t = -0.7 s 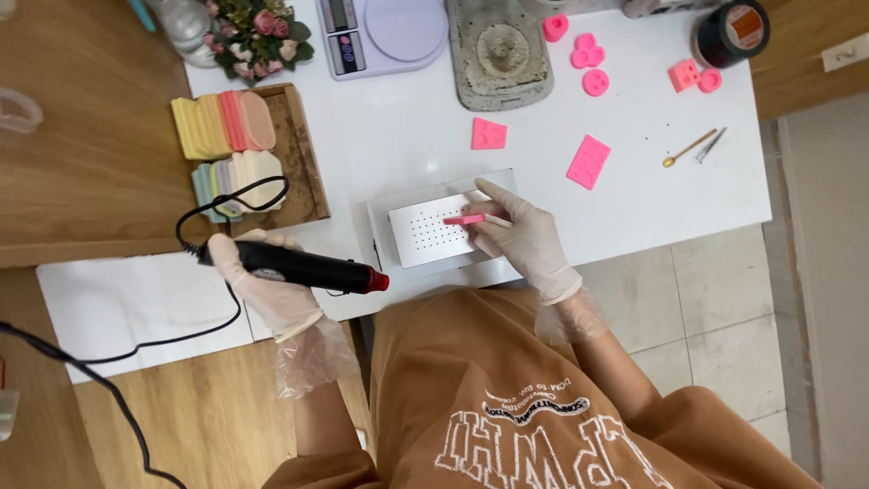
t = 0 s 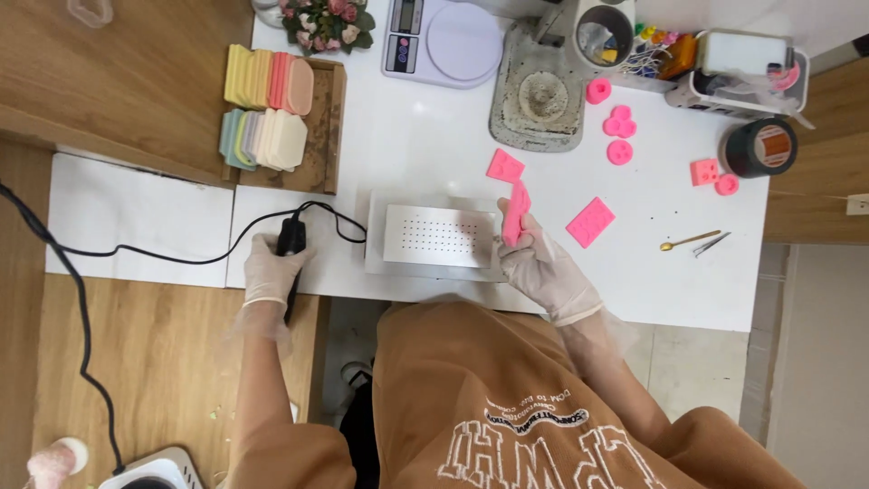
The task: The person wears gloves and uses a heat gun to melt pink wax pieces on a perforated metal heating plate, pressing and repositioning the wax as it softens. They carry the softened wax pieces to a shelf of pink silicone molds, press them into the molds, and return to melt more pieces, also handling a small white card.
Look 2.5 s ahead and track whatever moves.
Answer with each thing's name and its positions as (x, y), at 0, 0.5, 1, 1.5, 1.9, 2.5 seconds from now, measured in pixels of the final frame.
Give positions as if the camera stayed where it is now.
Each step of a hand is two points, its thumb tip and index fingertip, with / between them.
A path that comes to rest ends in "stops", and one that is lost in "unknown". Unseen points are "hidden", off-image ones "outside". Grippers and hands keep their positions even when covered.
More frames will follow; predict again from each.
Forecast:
black heat gun with red nozzle: (289, 264) (265, 251) (255, 280) (313, 287) stops
large flat pink silicone mold: (515, 215) (681, 233) (603, 189) (501, 183) (510, 197) (524, 218)
left hand: (311, 250)/(278, 242) (288, 245)/(253, 232) (284, 256)/(252, 252) (518, 177)/(510, 152) (538, 202)/(536, 157) (531, 213)/(532, 193)
right hand: (527, 218)/(513, 211) (648, 215)/(658, 208) (595, 204)/(590, 181) (561, 211)/(532, 194) (590, 216)/(589, 190) (602, 193)/(606, 166)

